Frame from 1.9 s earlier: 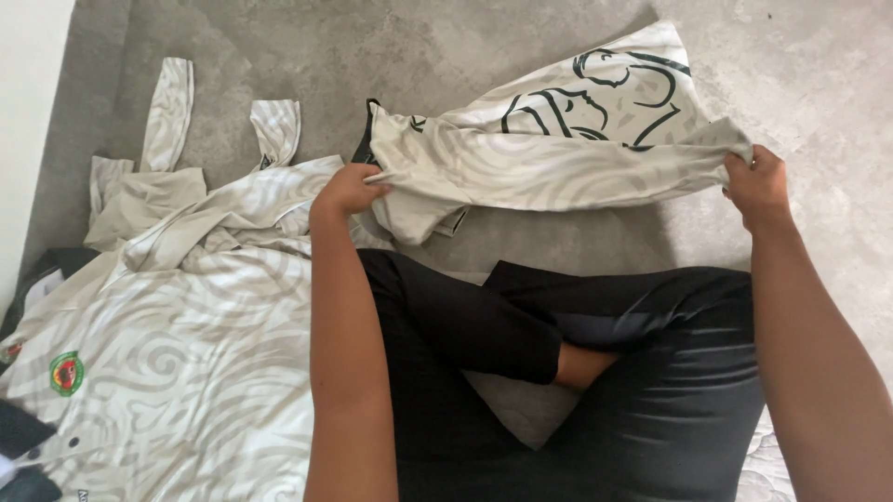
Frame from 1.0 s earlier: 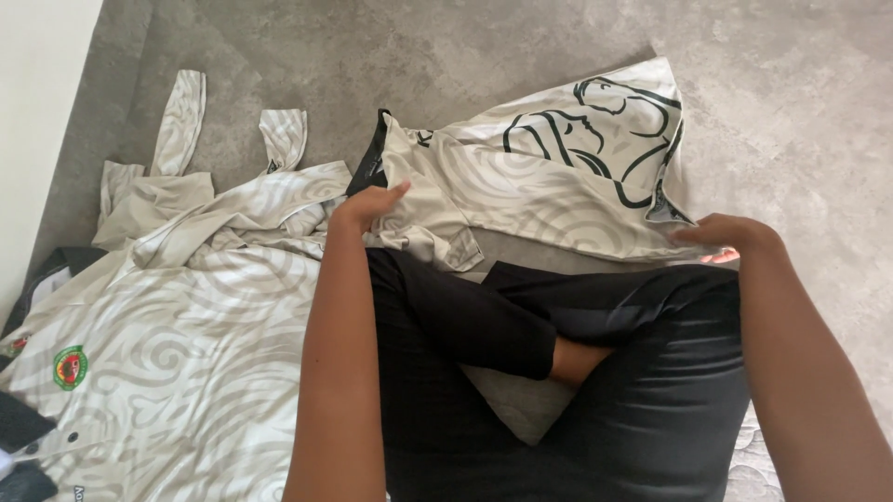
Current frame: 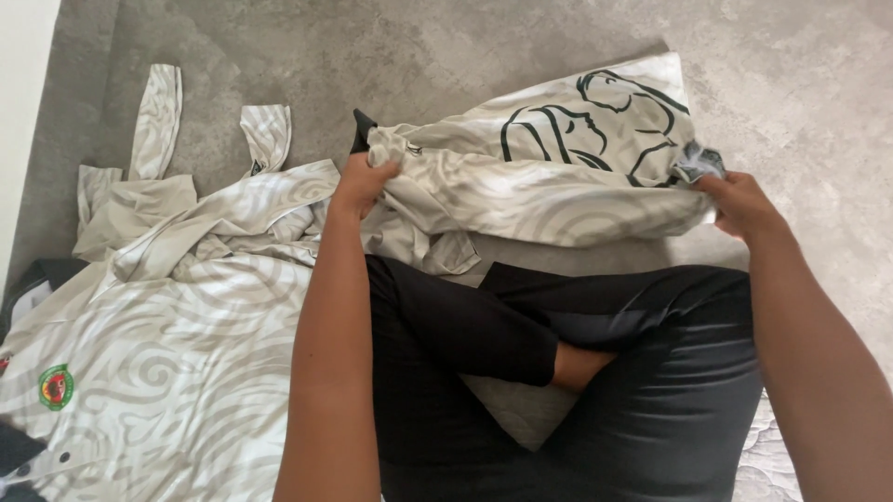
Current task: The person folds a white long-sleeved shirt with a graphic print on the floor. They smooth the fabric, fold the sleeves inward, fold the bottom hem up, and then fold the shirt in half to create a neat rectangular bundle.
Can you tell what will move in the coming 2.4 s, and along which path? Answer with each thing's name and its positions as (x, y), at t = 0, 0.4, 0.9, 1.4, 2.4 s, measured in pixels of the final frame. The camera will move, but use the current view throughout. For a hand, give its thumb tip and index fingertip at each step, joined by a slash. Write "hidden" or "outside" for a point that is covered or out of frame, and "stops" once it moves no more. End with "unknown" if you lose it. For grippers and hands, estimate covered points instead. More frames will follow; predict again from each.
white long-sleeved shirt with dark graphic print: (533, 167) (540, 193) (540, 194) (541, 208) (541, 192)
left hand: (401, 163)/(397, 166) (379, 139)/(396, 154) (388, 192)/(342, 171) (377, 128)/(354, 144) (396, 111)/(379, 152)
right hand: (692, 186)/(700, 187) (698, 196)/(722, 210) (696, 213)/(737, 219) (697, 137)/(702, 120) (708, 115)/(705, 128)

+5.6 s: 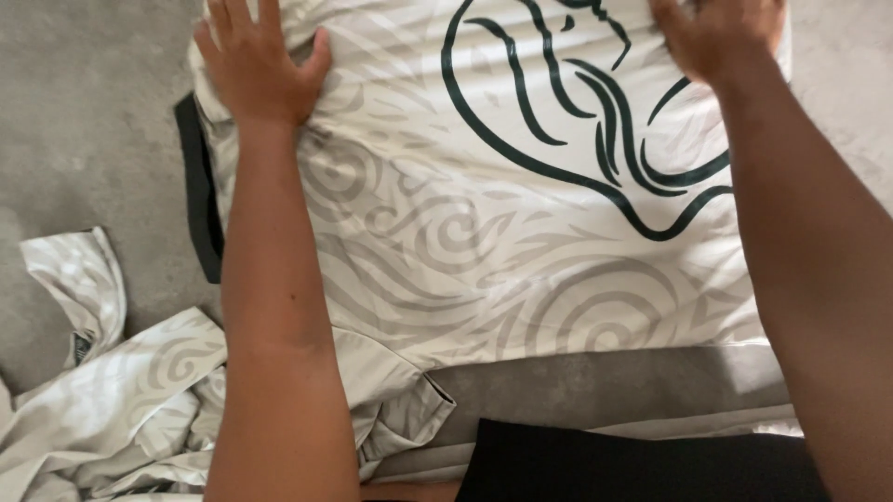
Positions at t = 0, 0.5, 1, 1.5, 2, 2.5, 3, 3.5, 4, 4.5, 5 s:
white long-sleeved shirt with dark graphic print: (495, 146) (493, 167) (510, 201) (503, 187) (494, 189) (498, 218) (499, 255) (500, 258) (498, 243) (483, 223) (460, 229)
left hand: (325, 29)/outside (359, 203)/(332, 157) (381, 345)/(353, 333) (389, 412)/(380, 361) (397, 398)/(393, 371) (374, 393)/(360, 403) (399, 500)/(365, 415) (320, 488)/(266, 442) (291, 390)/(304, 368) (234, 269)/(225, 261) (175, 254)/(162, 254)
right hand: outside (661, 130)/(685, 68) (695, 269)/(716, 227) (660, 297)/(669, 253) (664, 323)/(673, 288) (684, 353)/(679, 325) (698, 385)/(691, 366) (702, 375)/(706, 349) (676, 371)/(695, 340) (332, 442)/(312, 399) (288, 441)/(276, 408)

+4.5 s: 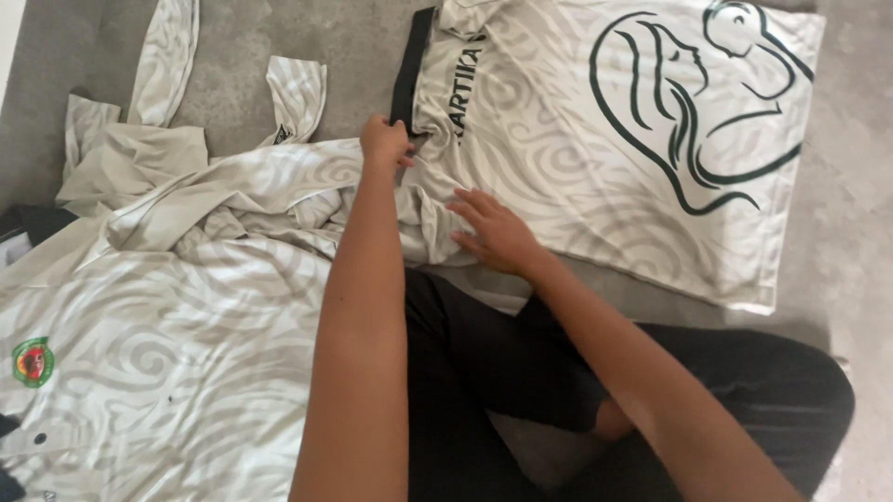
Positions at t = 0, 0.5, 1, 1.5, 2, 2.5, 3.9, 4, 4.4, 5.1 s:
white long-sleeved shirt with dark graphic print: (603, 128) (593, 120) (608, 122) (609, 131) (616, 126) (621, 125) (621, 108) (620, 108) (623, 114) (624, 118)
left hand: (399, 126)/(386, 124) (383, 91)/(375, 87) (442, 182)/(417, 170) (397, 274)/(374, 249) (425, 228)/(424, 197) (424, 192)/(430, 166) (425, 94)/(421, 103) (429, 88)/(425, 98) (433, 81)/(422, 88) (428, 127)/(423, 129)
right hand: (454, 238)/(450, 206) (416, 234)/(409, 216) (626, 249)/(626, 228) (715, 312)/(720, 295) (734, 275)/(735, 263) (762, 233)/(754, 234) (784, 221)/(785, 201) (783, 219)/(783, 200) (783, 216)/(785, 199) (809, 226)/(837, 202)

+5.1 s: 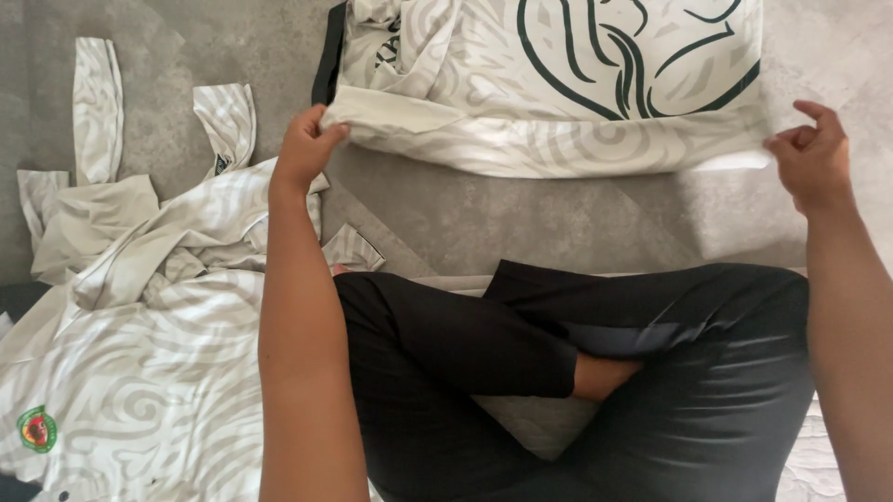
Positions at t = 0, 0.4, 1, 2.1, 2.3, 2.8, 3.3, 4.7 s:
white long-sleeved shirt with dark graphic print: (544, 70) (549, 72) (551, 85) (552, 82) (550, 86) (549, 83) (550, 82) (558, 91)
left hand: (346, 125)/(343, 128) (368, 140)/(352, 132) (372, 176)/(358, 164) (344, 114)/(337, 108) (352, 119)/(330, 111) (358, 174)/(340, 175) (365, 158)/(352, 163) (368, 176)/(358, 153)
right hand: (770, 140)/(796, 108) (748, 152)/(739, 146) (743, 155)/(744, 143) (761, 131)/(780, 118) (739, 137)/(753, 122) (743, 158)/(762, 154) (743, 159)/(762, 146) (751, 161)/(770, 158)

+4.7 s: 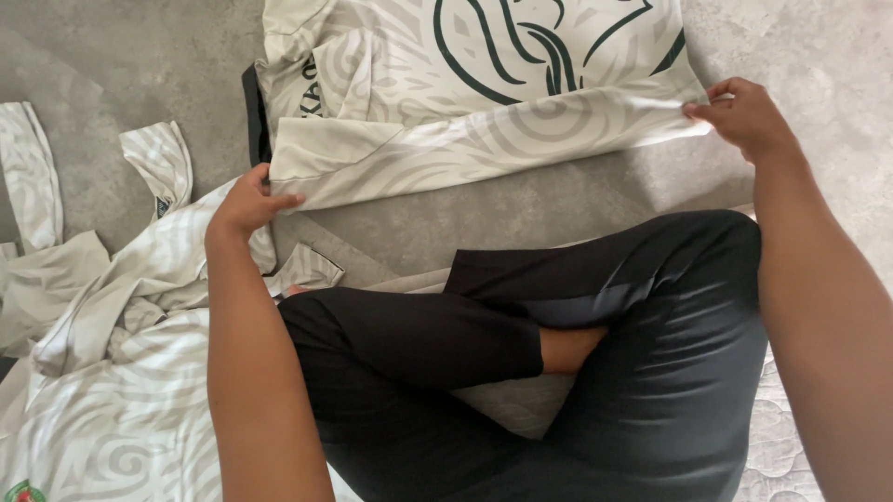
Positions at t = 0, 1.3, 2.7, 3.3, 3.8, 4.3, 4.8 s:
white long-sleeved shirt with dark graphic print: (477, 77) (476, 83) (419, 59) (449, 63) (435, 64) (437, 73) (455, 54)
left hand: (305, 197)/(293, 175) (292, 154)/(290, 161) (295, 156)/(297, 152) (300, 165)/(298, 161) (282, 161)/(270, 165) (278, 162)/(270, 166) (292, 162)/(286, 161)
right hand: (685, 111)/(705, 104) (686, 93)/(683, 83) outside outside outside unknown

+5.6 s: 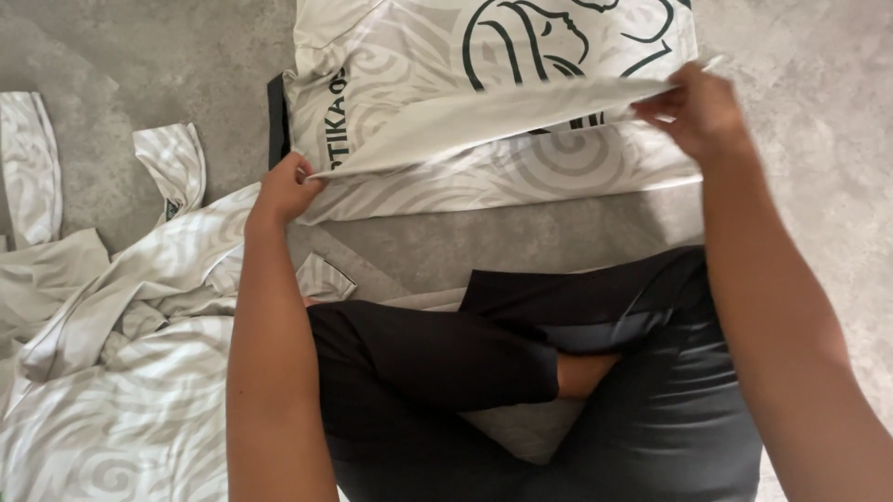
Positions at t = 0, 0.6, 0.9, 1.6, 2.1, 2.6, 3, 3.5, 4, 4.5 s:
white long-sleeved shirt with dark graphic print: (495, 86) (499, 95) (500, 102) (494, 102) (496, 99) (499, 99) (496, 98) (499, 103) (529, 92) (531, 88)
left hand: (323, 178)/(309, 180) (344, 220)/(328, 204) (326, 218)/(325, 210) (364, 188)/(335, 203) (362, 184)/(341, 199) (364, 184)/(347, 199) (363, 184)/(348, 198) (563, 165)/(547, 168) (682, 108)/(699, 120) (695, 108)/(710, 97)
right hand: (675, 80)/(663, 85) (690, 147)/(705, 128) (713, 152)/(722, 132) (689, 144)/(690, 126) (690, 125)/(698, 117) (702, 102)/(710, 103) (707, 129)/(719, 122) (692, 159)/(700, 150) (723, 158)/(711, 111) (714, 155)/(708, 153)

